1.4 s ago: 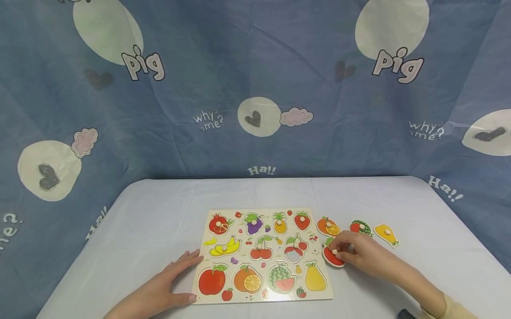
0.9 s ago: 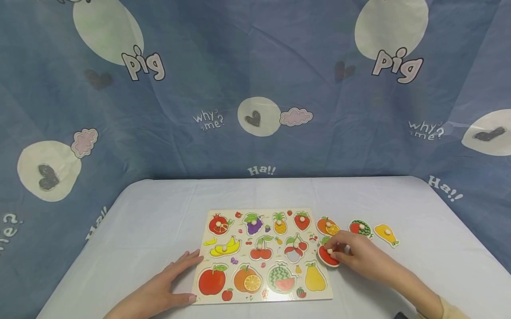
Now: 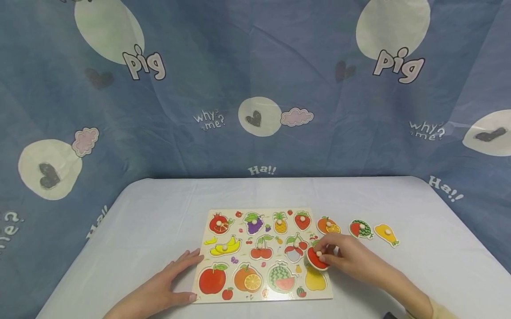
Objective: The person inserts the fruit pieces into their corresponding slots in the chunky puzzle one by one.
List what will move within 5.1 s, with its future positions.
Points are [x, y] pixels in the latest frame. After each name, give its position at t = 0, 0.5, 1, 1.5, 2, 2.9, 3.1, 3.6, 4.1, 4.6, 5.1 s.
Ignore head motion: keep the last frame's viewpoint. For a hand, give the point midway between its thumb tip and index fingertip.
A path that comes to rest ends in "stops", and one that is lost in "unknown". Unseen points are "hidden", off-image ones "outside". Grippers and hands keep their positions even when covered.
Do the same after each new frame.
red apple puzzle piece: [318, 257] [307, 260] [295, 266] [279, 275] [267, 278] [245, 276] [241, 275] [230, 273] [222, 273] [213, 278] [211, 280]
right hand: [310, 255] [299, 259] [285, 264] [271, 273] [260, 276] [238, 275] [234, 274] [223, 272] [215, 271] [207, 275] [204, 277]

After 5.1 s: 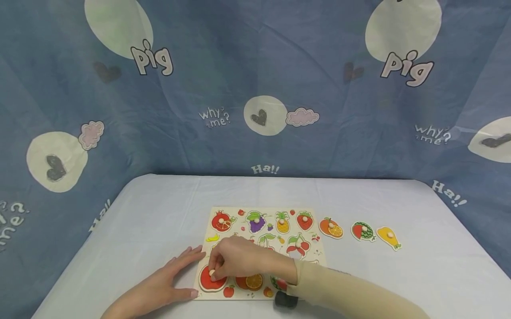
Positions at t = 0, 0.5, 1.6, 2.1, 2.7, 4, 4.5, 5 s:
right hand: [206, 274] [205, 274] [222, 266] [231, 264] [245, 262] [288, 237] [304, 230] [314, 224]

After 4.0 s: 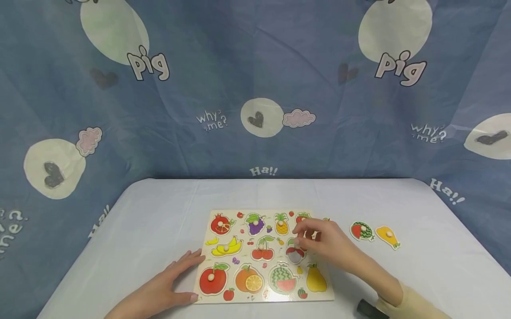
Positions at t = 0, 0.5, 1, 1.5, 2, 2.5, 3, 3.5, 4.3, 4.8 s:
right hand: [287, 238] [302, 231] [313, 225] [317, 223] [320, 224] stops

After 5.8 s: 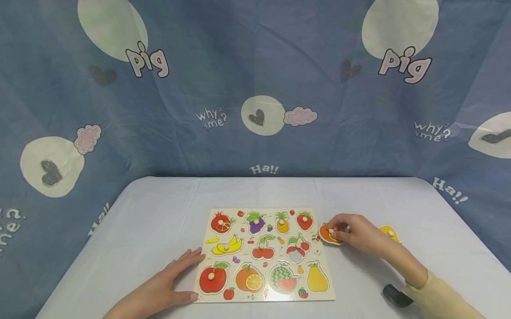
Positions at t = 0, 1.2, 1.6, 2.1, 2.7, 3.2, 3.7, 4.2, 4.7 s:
orange fruit puzzle piece: [331, 234] [318, 244] [312, 248] [303, 253] [295, 256] [288, 257] [280, 261] [272, 261] [261, 263]
right hand: [322, 231] [310, 242] [304, 246] [295, 251] [287, 255] [280, 257] [272, 260] [264, 261] [253, 261]

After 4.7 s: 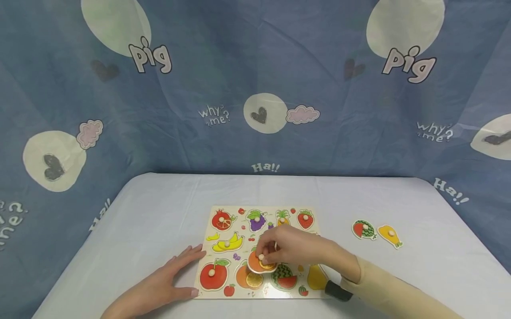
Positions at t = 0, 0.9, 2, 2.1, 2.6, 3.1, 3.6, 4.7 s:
orange fruit puzzle piece: [262, 261] [252, 271] [250, 276] stops
right hand: [254, 259] [244, 269] [241, 275] [241, 275] [239, 273] [248, 274] [258, 266] [288, 254]

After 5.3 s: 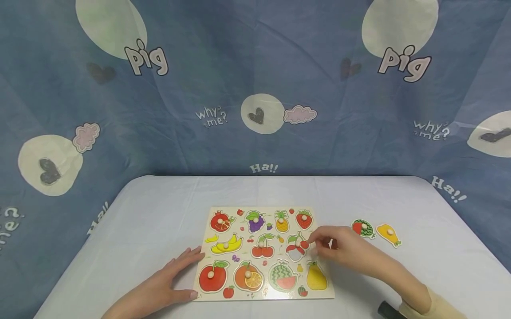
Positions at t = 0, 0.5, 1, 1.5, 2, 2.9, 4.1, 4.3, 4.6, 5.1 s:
watermelon puzzle piece: [363, 229] [363, 229] [363, 229] [363, 229] [363, 229] [362, 228] [361, 233] [360, 233] [360, 235] [359, 238]
right hand: [304, 247] [316, 244] [330, 237] [339, 227] [347, 223] [352, 227] [349, 230] [349, 231] [349, 233] [348, 236]

